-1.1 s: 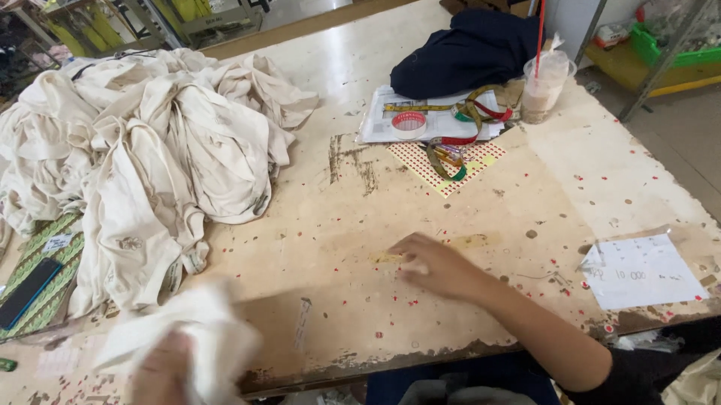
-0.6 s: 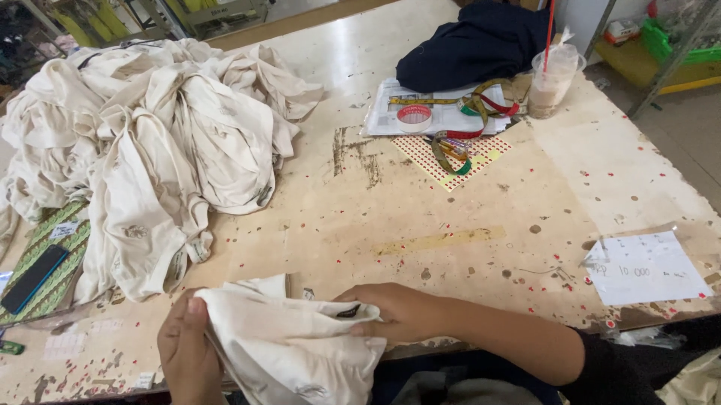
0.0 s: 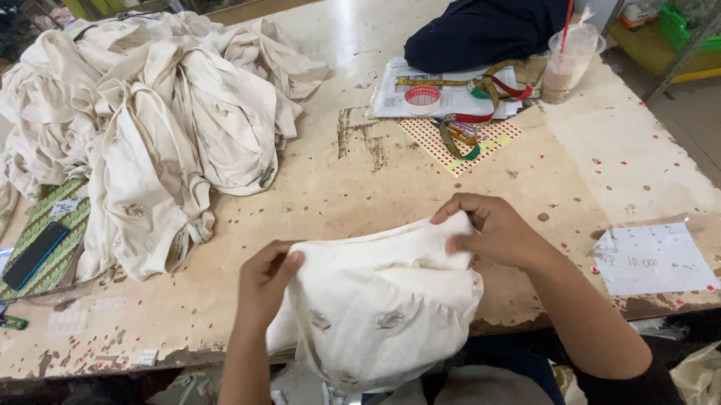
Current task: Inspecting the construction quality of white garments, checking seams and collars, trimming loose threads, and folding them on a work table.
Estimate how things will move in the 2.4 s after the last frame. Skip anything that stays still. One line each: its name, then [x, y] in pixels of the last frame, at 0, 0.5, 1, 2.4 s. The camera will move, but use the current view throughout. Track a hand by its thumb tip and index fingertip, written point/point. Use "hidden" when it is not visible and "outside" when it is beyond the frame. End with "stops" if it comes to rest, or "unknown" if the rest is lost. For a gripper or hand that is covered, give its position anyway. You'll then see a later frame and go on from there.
left hand: [299, 254]/[304, 250] [331, 242]/[328, 232] [331, 240]/[332, 237] [344, 255]/[340, 246]
right hand: [444, 244]/[437, 224] [449, 227]/[443, 204] [439, 232]/[439, 222] [452, 219]/[442, 206]

